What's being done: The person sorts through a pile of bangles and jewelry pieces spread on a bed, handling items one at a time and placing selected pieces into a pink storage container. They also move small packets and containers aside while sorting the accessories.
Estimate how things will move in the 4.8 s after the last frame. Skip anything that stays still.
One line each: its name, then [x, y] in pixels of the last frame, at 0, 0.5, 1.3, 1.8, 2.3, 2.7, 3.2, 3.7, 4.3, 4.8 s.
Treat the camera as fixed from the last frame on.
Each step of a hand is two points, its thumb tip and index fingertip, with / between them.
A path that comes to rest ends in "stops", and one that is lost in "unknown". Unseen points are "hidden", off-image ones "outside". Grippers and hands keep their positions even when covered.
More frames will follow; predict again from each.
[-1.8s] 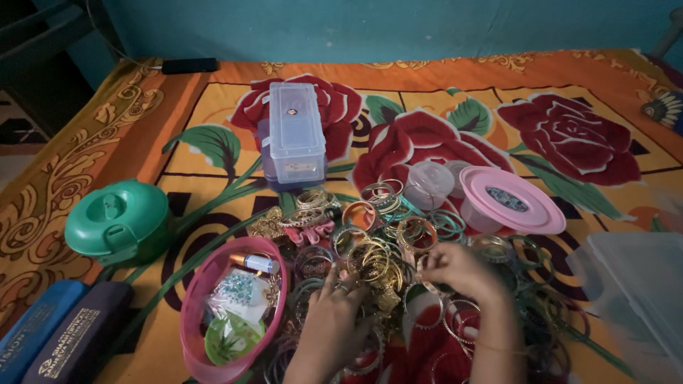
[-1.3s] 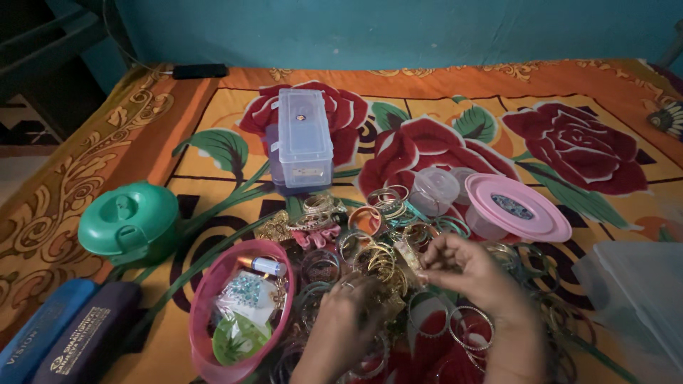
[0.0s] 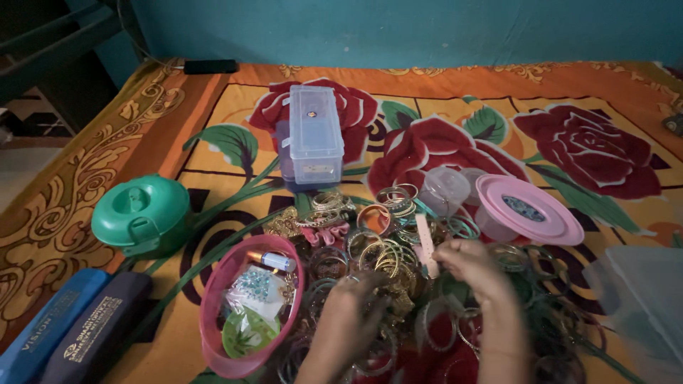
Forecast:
pink strap wristwatch: [427, 247] [398, 244] [398, 249] [369, 265] [366, 265] [365, 263] [362, 262] [365, 267] [351, 269] [350, 267]
left hand: [386, 299]/[384, 279] [391, 293]/[391, 273] [351, 264]/[359, 257] [344, 265]/[358, 265] [349, 265]/[362, 267] [349, 267]/[348, 249] [359, 272]/[350, 248] [361, 280]/[352, 260] [358, 276]/[348, 261] [356, 270]/[345, 262]
right hand: [439, 252]/[437, 257] [409, 238]/[406, 241] [429, 222]/[422, 219] [391, 254]/[387, 242] [386, 265]/[382, 253] [382, 267]/[376, 254] [388, 265]/[385, 250] [389, 273]/[387, 260] [358, 279]/[355, 263] [380, 248]/[377, 245]

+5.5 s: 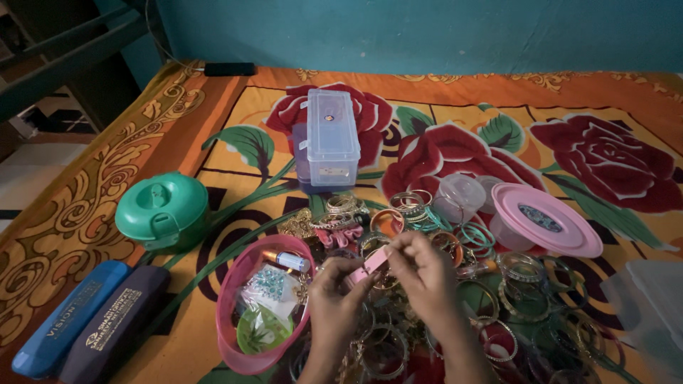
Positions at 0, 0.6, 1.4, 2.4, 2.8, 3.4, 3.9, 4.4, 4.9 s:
pink strap wristwatch: [368, 268] [374, 264] [378, 264] [350, 272] [353, 266] [355, 259] [366, 266] [370, 264] [362, 268]
left hand: [372, 277]/[363, 267] [374, 277]/[369, 265] [366, 273]/[366, 271] [333, 259]/[338, 256] [346, 264]/[343, 256] [348, 262]/[341, 249] [371, 277]/[351, 247] [362, 277]/[355, 260] [357, 276]/[343, 251]
right hand: [388, 251]/[390, 248] [406, 241]/[405, 237] [393, 251]/[391, 248] [369, 280]/[357, 265] [367, 274]/[360, 255] [372, 264]/[371, 244] [375, 271]/[379, 254] [386, 269]/[386, 248] [384, 277]/[371, 265]

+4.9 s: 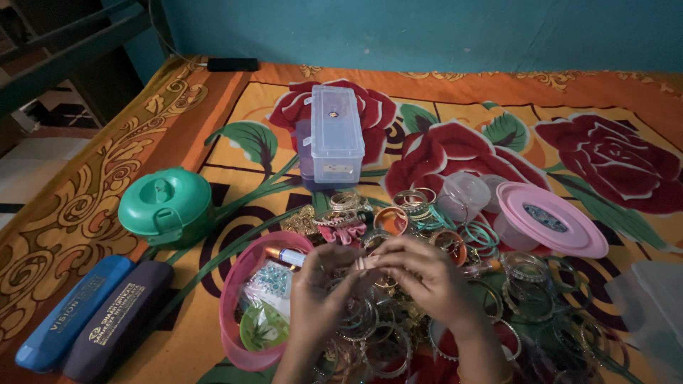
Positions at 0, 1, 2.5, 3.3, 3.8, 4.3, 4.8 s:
pink strap wristwatch: [365, 266] [373, 275] [305, 268] [268, 254] [273, 256] stops
left hand: [360, 273]/[345, 248] [367, 281]/[361, 252] [298, 269]/[291, 250] [258, 267]/[254, 256] [264, 271]/[255, 265] [254, 263]/[248, 258] [365, 278]/[363, 268]
right hand: [387, 275]/[374, 263] [378, 252]/[384, 239] [334, 278]/[332, 263] [289, 254]/[284, 244] [274, 250]/[278, 246] [286, 271]/[274, 261] [462, 259]/[454, 242]

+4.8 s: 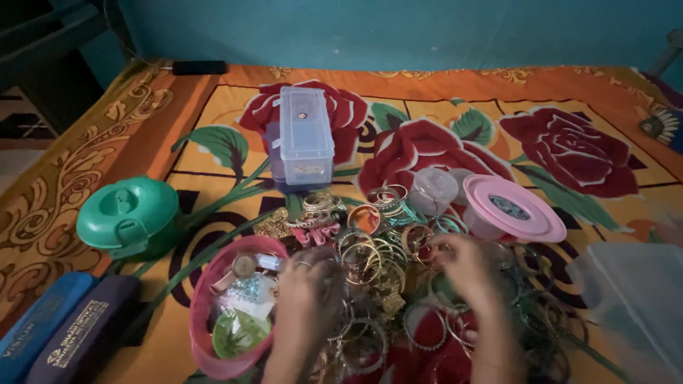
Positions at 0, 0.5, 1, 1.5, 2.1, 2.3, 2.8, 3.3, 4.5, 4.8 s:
lip gloss tube with orange cap: hidden [450, 263] [443, 234] [326, 253] [316, 253] [318, 251] [315, 251] [311, 251] [306, 253] [306, 253]
left hand: [341, 277]/[338, 268] [355, 288]/[349, 279] [359, 284]/[356, 268] [323, 260]/[327, 258] [310, 256]/[309, 251] [323, 263]/[314, 247] [321, 258]/[303, 240] [317, 257]/[305, 243] [313, 260]/[308, 253] [315, 261]/[308, 255]
right hand: [435, 252]/[427, 236] [452, 272]/[454, 259] [453, 246]/[458, 224] [347, 273]/[348, 251] [342, 276]/[345, 256] [344, 273]/[346, 254] [342, 271]/[342, 255] [348, 257]/[340, 259] [340, 271]/[334, 256] [336, 272]/[337, 257]

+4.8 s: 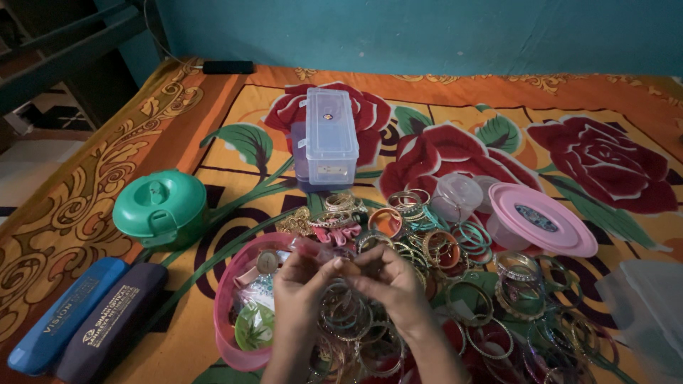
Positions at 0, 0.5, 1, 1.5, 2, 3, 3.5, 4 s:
lip gloss tube with orange cap: [326, 255] [323, 256] [330, 252] [321, 252] [340, 254] hidden hidden hidden
left hand: [334, 263]/[328, 257] [334, 264]/[327, 256] [329, 260]/[328, 242] [315, 259]/[315, 242] [340, 268]/[337, 251] [247, 280]/[223, 288] [231, 273]/[220, 265] [212, 292]/[205, 290]
right hand: [355, 275]/[356, 261] [352, 275]/[350, 265] [358, 274]/[354, 265] [353, 280]/[352, 268] [357, 278]/[358, 265] [373, 266]/[369, 257] [513, 250]/[511, 246] [508, 262]/[511, 259]

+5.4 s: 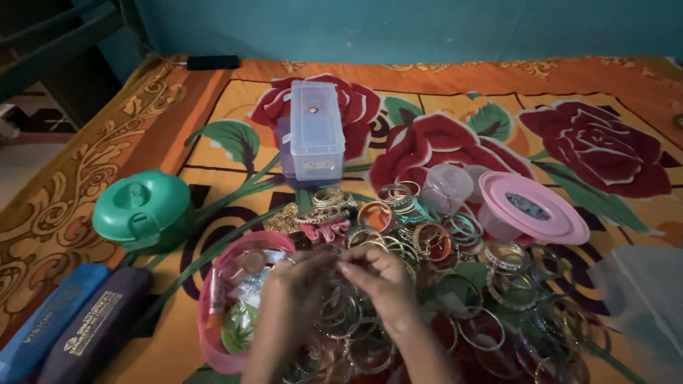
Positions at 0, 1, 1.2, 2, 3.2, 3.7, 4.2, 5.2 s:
small dark green cosmetic tube: hidden [354, 212] [354, 212] [354, 212] [355, 212] [361, 209] [341, 236] hidden
left hand: [328, 276]/[333, 258] [314, 292]/[281, 234] [299, 284]/[264, 232] [284, 266]/[273, 245] [280, 272]/[274, 262] [293, 263]/[284, 248] [345, 259]/[340, 240] [257, 327]/[255, 323]
right hand: [345, 269]/[342, 258] [345, 291]/[351, 272] [337, 278]/[340, 263] [318, 250]/[321, 245] [361, 218]/[354, 211] [358, 220]/[361, 206] [366, 249]/[364, 236] [264, 353]/[268, 335]

